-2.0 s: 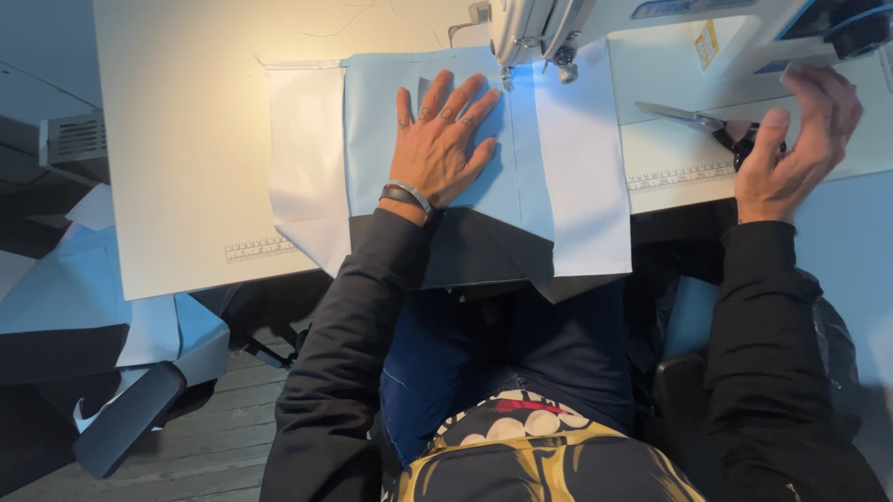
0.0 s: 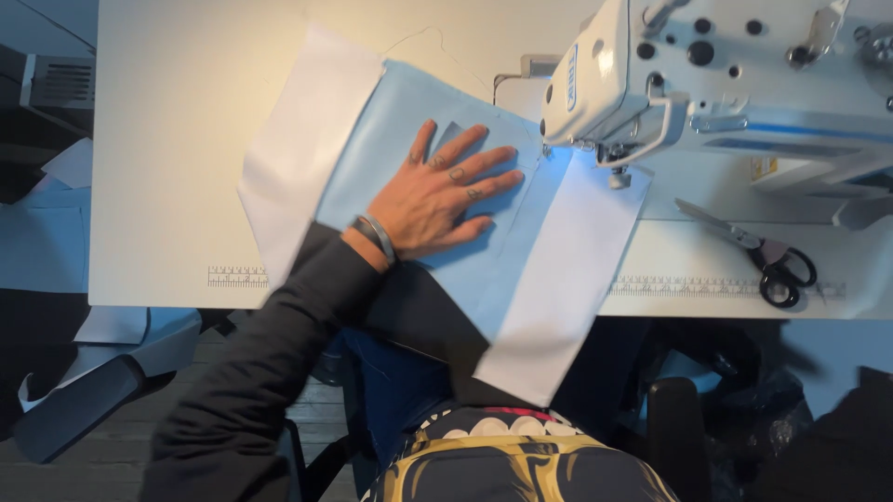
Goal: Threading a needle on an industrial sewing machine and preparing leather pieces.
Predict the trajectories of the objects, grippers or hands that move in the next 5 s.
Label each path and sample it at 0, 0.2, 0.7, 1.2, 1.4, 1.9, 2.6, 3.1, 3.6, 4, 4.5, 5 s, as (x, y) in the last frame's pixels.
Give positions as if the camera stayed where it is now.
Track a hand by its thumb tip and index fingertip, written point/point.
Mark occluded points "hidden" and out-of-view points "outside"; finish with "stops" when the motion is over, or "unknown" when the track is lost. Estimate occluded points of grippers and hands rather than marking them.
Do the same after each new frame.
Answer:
blue, white and black leather panel: (435, 216) (418, 207) (251, 212) (271, 200) (266, 201) (266, 201) (266, 201) (243, 190) (258, 190) (246, 200) (244, 196) (253, 194)
black-handled scissors: (754, 244) (754, 244) (754, 244) (754, 244) (754, 244) (761, 261) (639, 313) (526, 308) (418, 287) (430, 273) (462, 303) (397, 280)
left hand: (485, 218)/(514, 171) (449, 214)/(492, 181) (336, 241)/(342, 238) (367, 240)/(354, 222) (369, 208)/(374, 182) (417, 390)/(396, 291) (436, 341)/(404, 243) (309, 306)/(329, 286) (306, 304)/(329, 278) (320, 309)/(338, 291) (338, 292)/(349, 267) (305, 283)/(326, 254)
right hand: (808, 257)/(833, 227) (714, 263)/(738, 232) (416, 371)/(405, 311) (582, 268)/(588, 244) (645, 258)/(649, 246) (771, 308)/(774, 273) (670, 366)/(663, 343) (538, 366)/(529, 340) (415, 347)/(446, 332) (433, 330)/(456, 320) (470, 343)/(467, 338) (393, 332)/(406, 334)

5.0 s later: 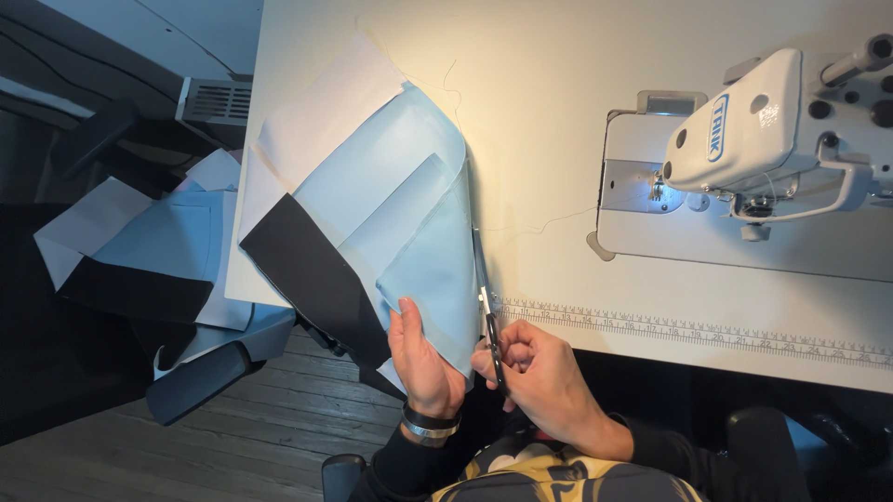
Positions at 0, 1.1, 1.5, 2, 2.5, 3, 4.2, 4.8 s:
blue, white and black leather panel: (366, 220) (347, 204) (346, 213) (355, 242) stops
black-handled scissors: (487, 307) (595, 316) (553, 327) (501, 322) (478, 300) (488, 320) (484, 239) (539, 296)
left hand: (399, 302)/(419, 273) (414, 357)/(428, 293) (444, 273)/(439, 253) (419, 251)/(417, 252) (412, 251)/(415, 253) (76, 340)/(72, 317) (207, 211)/(219, 195) (353, 324)/(338, 292)
right hand: (480, 357)/(490, 359) (600, 361)/(595, 354) (566, 382)/(567, 370) (514, 376)/(550, 342) (528, 343)/(530, 303) (522, 361)/(541, 331) (511, 242)/(509, 278) (567, 325)/(561, 321)

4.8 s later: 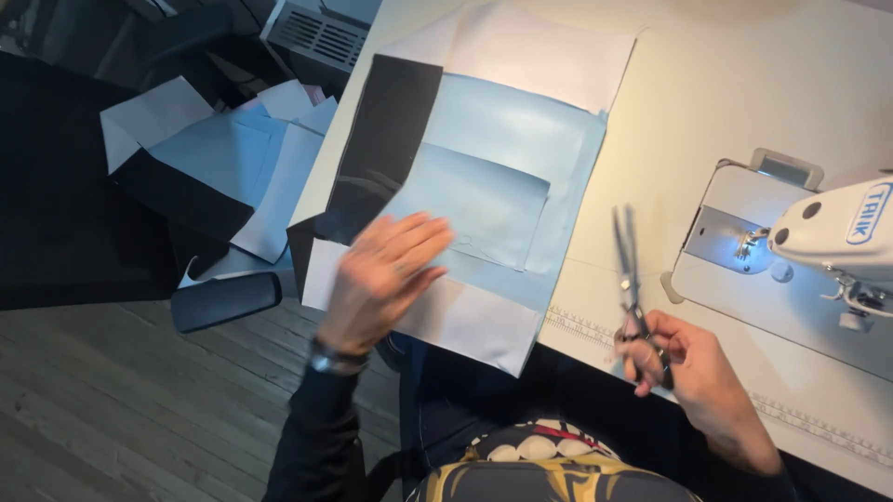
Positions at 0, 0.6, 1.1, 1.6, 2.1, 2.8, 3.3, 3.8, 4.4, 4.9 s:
blue, white and black leather panel: (463, 192) (463, 192) (463, 192) (463, 192) (463, 192) (463, 192) (367, 195) (256, 197) stops
black-handled scissors: (632, 304) (584, 313) (595, 305) (700, 308) (670, 307) (676, 303) (770, 408) outside outside outside
left hand: (439, 272)/(443, 237) (469, 254)/(462, 249) (415, 245)/(419, 238) (215, 272)/(182, 249) (264, 223)/(276, 223) (312, 235)/(231, 195) unknown
right hand: (632, 342)/(620, 339) (588, 372)/(619, 328) (619, 365)/(619, 324) (665, 354)/(694, 362) (645, 351)/(672, 357) (655, 347)/(683, 346) (784, 456)/(802, 432) outside outside outside

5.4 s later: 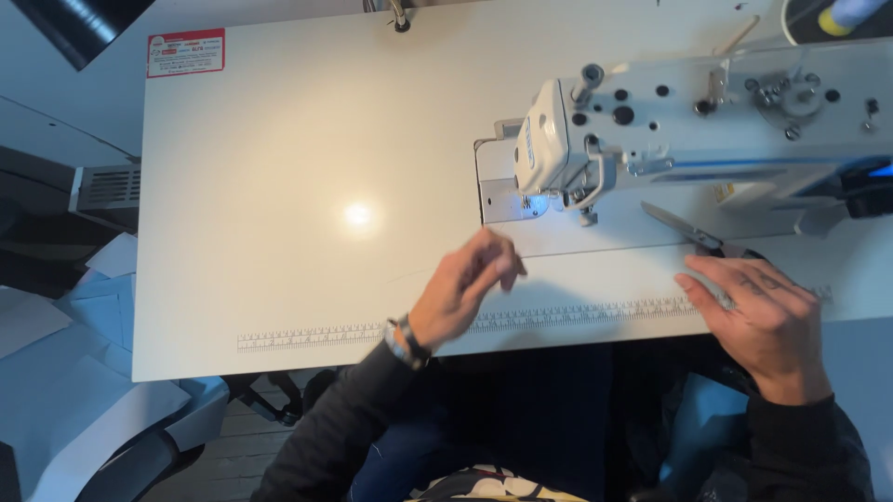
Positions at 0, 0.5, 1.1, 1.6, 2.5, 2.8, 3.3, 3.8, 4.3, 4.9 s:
black-handled scissors: (709, 241) (709, 241) (709, 241) (709, 241) (709, 241) (709, 241) (709, 241) (730, 259) (755, 360) (623, 363)
thin white needle thread: (522, 271) (472, 351) (523, 246) (538, 167) (544, 202) (558, 236) (600, 330) (671, 340) (666, 312) (661, 284)
left hand: (505, 261)/(509, 264) (402, 419)/(405, 426) (499, 234)/(517, 225) (523, 175)/(521, 170) (516, 207)/(549, 191) (540, 245)/(569, 216) (581, 356)/(598, 341) (703, 432)/(741, 421) (697, 321)/(713, 312) (646, 300)/(657, 290)
right hand: (688, 274)/(701, 259) (542, 278)/(510, 278) (539, 252)/(531, 260) (550, 170)/(549, 192) (534, 212)/(535, 212) (561, 245)/(565, 245) (769, 269)/(776, 258) (755, 295)/(768, 290) (728, 411)/(712, 399) (614, 435)/(586, 402)

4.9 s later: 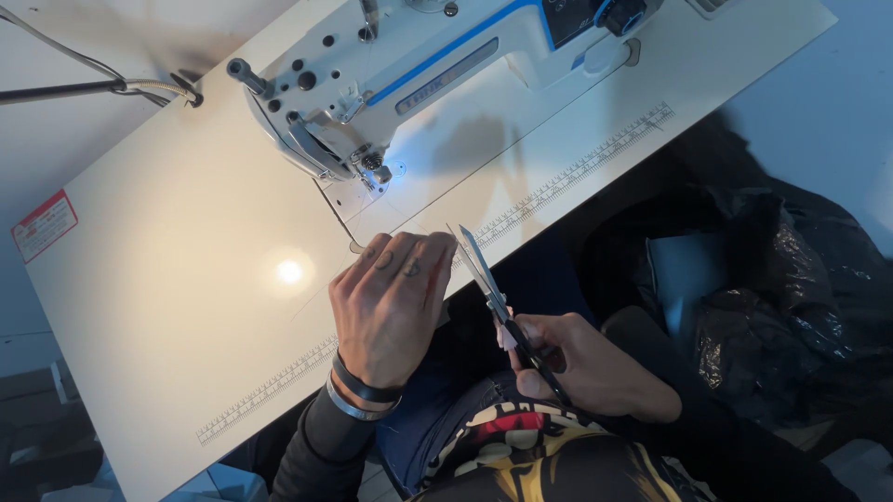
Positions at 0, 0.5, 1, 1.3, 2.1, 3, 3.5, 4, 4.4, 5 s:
black-handled scissors: (501, 310) (585, 187) (572, 130) stops
thin white needle thread: (452, 234) (415, 269) (383, 331) (382, 322) (379, 298) (458, 260) (407, 221) (366, 190) (372, 185) (373, 182)
left hand: (451, 255)/(448, 243) (404, 280)/(403, 271) (371, 334)/(367, 329) (374, 306)/(374, 304) (363, 303)/(370, 294) (458, 305)/(453, 284) (325, 240)/(325, 230) (355, 196)/(349, 187) stops
right hand: (509, 382)/(501, 358) (593, 235)/(605, 213) (590, 146)/(578, 129) (413, 311)/(386, 273) (389, 300)/(387, 287) (480, 249)/(481, 239) (516, 166)/(523, 153) (368, 195)/(374, 190) (373, 189)/(382, 189) (373, 186)/(382, 186)

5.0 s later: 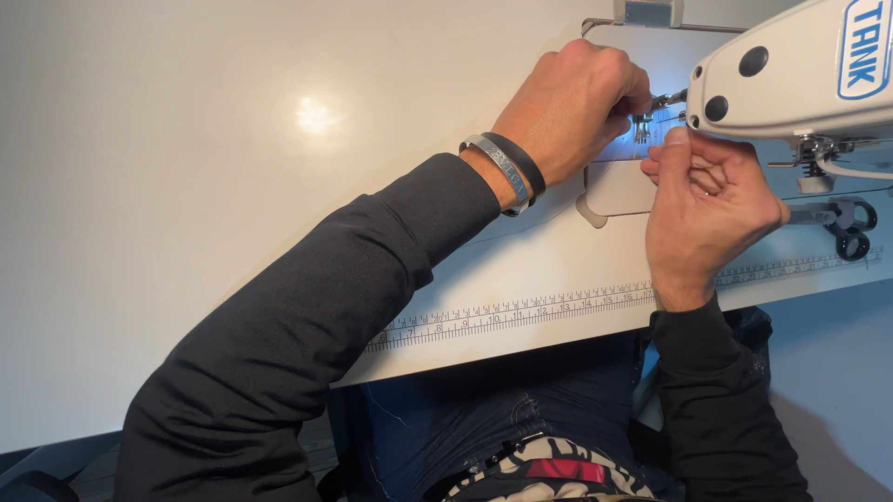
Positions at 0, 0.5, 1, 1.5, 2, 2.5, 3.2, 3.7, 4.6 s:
left hand: (619, 114)/(635, 104) (650, 115)/(654, 97) (645, 115)/(647, 101) (640, 115)/(643, 101) (642, 112)/(643, 99) (644, 109)/(643, 97) (641, 108)/(641, 98) (644, 109)/(639, 98) (662, 100)/(654, 87)
right hand: (679, 134)/(678, 139) (673, 130)/(678, 124) (674, 138)/(675, 143) (675, 137)/(677, 137) (677, 136)/(680, 136) (675, 136)/(676, 145) (676, 134)/(679, 131) (680, 131)/(682, 125) (664, 124)/(672, 116)

